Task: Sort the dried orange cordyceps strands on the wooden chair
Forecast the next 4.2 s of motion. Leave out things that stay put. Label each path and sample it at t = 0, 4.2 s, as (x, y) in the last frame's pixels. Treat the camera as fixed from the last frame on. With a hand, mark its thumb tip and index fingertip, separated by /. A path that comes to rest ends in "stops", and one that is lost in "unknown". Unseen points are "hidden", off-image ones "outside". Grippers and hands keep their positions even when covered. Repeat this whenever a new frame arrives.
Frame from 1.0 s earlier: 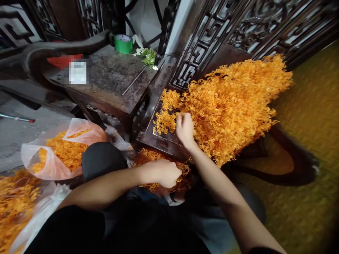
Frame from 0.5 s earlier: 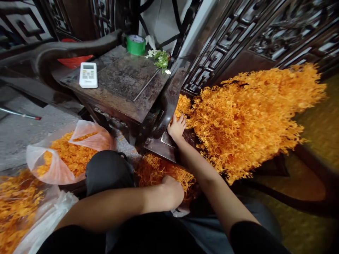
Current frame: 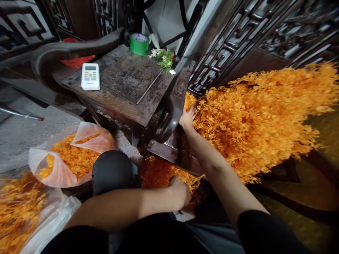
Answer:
left hand: (183, 199)/(181, 201) (272, 156)/(270, 145)
right hand: (177, 112)/(182, 107) outside

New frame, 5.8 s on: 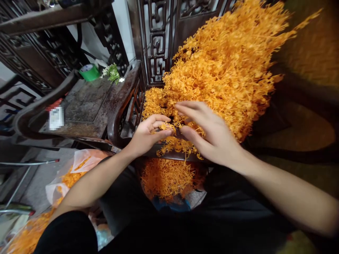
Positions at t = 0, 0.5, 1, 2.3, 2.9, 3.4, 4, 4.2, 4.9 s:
branched orange cordyceps sprig: (172, 141) (169, 139) (163, 141) (168, 133) (166, 143) (149, 150) (155, 136) (151, 125) (188, 146)
left hand: (173, 131)/(169, 120) (173, 135)/(166, 123) (164, 131)/(155, 110) (157, 115)/(158, 116) (170, 131)/(168, 131) (151, 125)/(152, 127) (151, 111)/(152, 111) (137, 98)/(139, 99) (181, 114)/(157, 117)
right hand: (175, 129)/(170, 116) (174, 110)/(184, 112) (156, 121)/(164, 123) (174, 116)/(173, 116) (163, 118)/(167, 123) (193, 87)/(187, 100) (149, 134)/(164, 144) (147, 202)/(162, 211) unknown

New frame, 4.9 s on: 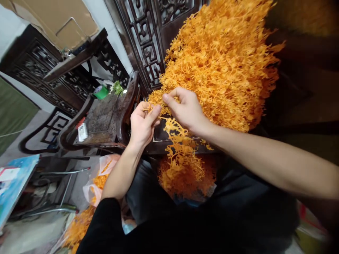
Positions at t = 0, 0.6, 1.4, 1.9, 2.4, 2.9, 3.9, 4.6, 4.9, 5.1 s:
branched orange cordyceps sprig: (174, 134) (149, 125) (152, 130) (149, 128) (152, 133) (150, 149) (147, 123) (154, 129) (155, 129) (152, 136)
left hand: (158, 109)/(146, 116) (135, 111)/(132, 114) (152, 117)/(150, 124) (131, 107)/(136, 117) (145, 110)/(145, 117) (156, 123)/(146, 122) (156, 117)/(145, 120) (150, 114)/(144, 114) (152, 117)/(146, 115) (148, 126)/(144, 123)

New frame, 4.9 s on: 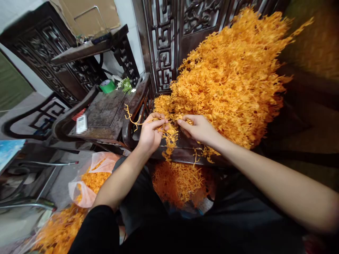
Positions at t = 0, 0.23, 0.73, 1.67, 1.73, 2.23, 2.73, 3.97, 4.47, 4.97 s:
branched orange cordyceps sprig: (165, 133) (159, 139) (143, 143) (175, 136) (174, 135) (178, 141) (171, 147) (152, 147) (161, 151) (160, 151)
left hand: (166, 121)/(160, 118) (161, 128)/(156, 125) (147, 126)/(145, 126) (157, 113)/(160, 117) (155, 112)/(159, 116) (162, 114)/(163, 120) (162, 122)/(161, 128) (135, 124)/(138, 126) (146, 122)/(148, 126) (145, 124)/(148, 127)
right hand: (176, 122)/(181, 129) (166, 132)/(168, 134) (160, 87)/(157, 88) (221, 100)/(223, 104) (210, 113)/(215, 115) (187, 122)/(182, 132) (178, 106)/(178, 114) (196, 93)/(197, 106) unknown

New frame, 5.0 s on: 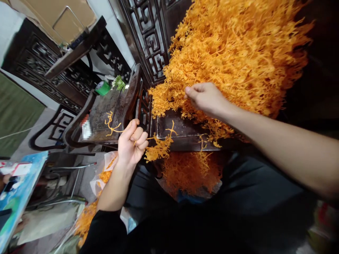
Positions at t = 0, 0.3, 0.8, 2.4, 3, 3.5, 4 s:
branched orange cordyceps sprig: (155, 145) (157, 143) (151, 136) (155, 133) (154, 129) (142, 138) (140, 139)
left hand: (136, 120)/(139, 123) (140, 121)/(142, 123) (129, 118)/(132, 121) (142, 112)/(143, 120) (137, 110)/(138, 117) (137, 119)/(138, 125) (138, 120)/(139, 126)

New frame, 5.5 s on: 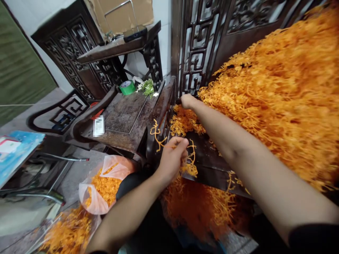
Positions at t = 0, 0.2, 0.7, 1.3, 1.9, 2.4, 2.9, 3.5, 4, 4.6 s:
branched orange cordyceps sprig: (183, 155) (184, 158) (224, 183) (227, 174) (213, 172) (218, 177) (219, 180) (194, 192) (206, 168) (215, 175)
left hand: (191, 137)/(185, 146) (186, 131)/(183, 139) (239, 170)/(231, 166) (237, 182)/(222, 158) (235, 181)/(212, 186) (232, 173)/(217, 183) (232, 173)/(216, 185) (206, 167)/(176, 178) (209, 151)/(199, 164) (239, 168)/(213, 178)
right hand: (174, 100)/(175, 100) (180, 99)/(178, 100) (235, 164)/(214, 164) (233, 178)/(225, 169) (240, 163)/(230, 164) (271, 148)/(250, 143) (228, 166)/(223, 169) (251, 139)/(247, 143) (248, 167)/(218, 150) (229, 160)/(221, 160)

